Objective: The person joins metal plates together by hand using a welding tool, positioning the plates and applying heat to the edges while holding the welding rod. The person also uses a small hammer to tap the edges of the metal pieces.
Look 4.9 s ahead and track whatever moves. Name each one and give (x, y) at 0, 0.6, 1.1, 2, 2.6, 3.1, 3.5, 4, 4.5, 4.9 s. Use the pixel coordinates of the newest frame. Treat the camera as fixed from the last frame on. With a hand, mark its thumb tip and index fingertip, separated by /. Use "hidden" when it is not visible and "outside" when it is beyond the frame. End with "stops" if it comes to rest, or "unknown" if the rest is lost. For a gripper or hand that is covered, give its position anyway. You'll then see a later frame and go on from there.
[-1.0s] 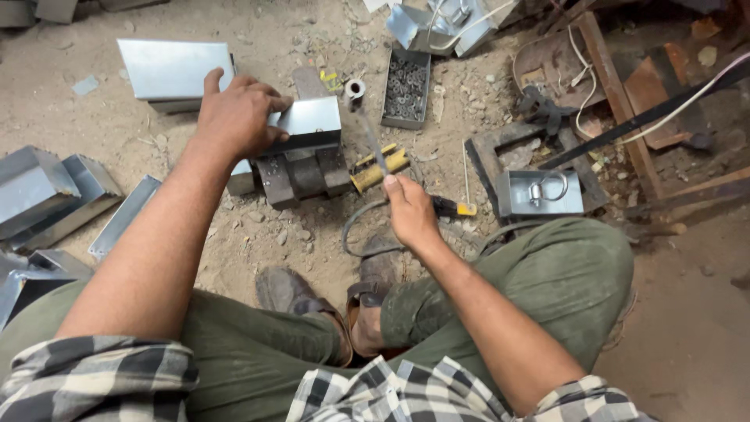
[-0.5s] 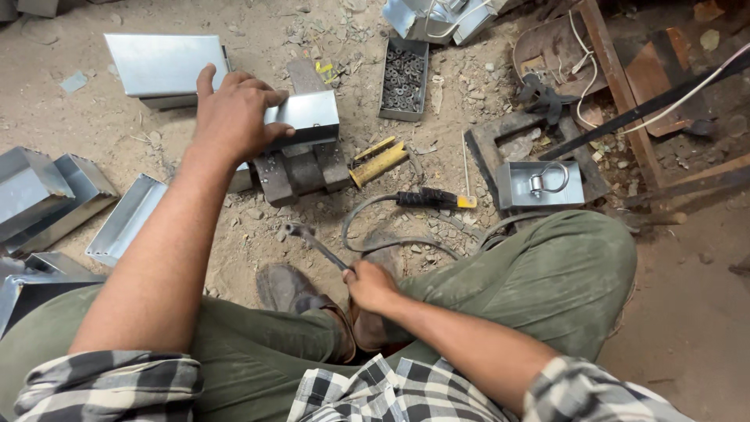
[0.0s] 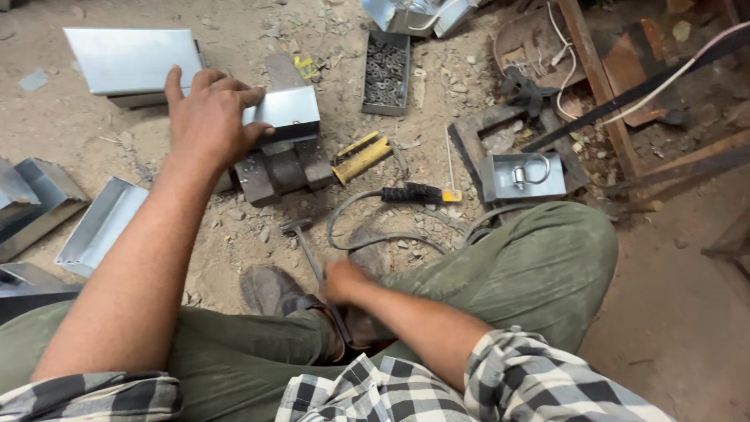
small metal hammer: (308, 252) (323, 275) stops
yellow and black welding electrode holder with rod: (422, 195) (418, 197) (439, 188) (475, 235) (432, 193) (428, 166) (429, 158) (436, 161) (434, 162) (422, 155)
shiny sheet metal box: (272, 116) (261, 118) (247, 131) (256, 133) (267, 125) (271, 120) stops
left hand: (271, 134)/(261, 96) (257, 131)/(247, 84) (351, 226)/(335, 218) (297, 182)/(283, 145) (261, 140)/(254, 100) stops
right hand: (328, 288)/(334, 274) (429, 178)/(415, 191) (437, 157)/(436, 164) (467, 189)/(470, 146) (428, 211)/(452, 191) (427, 217)/(448, 188) (427, 217)/(447, 187) (431, 215)/(451, 194) (429, 215)/(449, 189) (425, 216)/(444, 186)

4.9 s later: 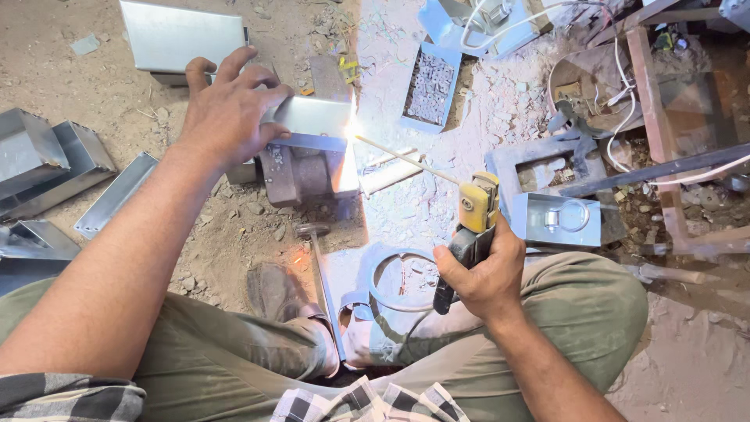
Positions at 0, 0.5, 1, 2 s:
yellow and black welding electrode holder with rod: (469, 240) (487, 235) (472, 239) (481, 233)
right hand: (438, 249)/(464, 221) (455, 245)/(479, 224) (442, 248)/(466, 228) (450, 238)/(475, 223)

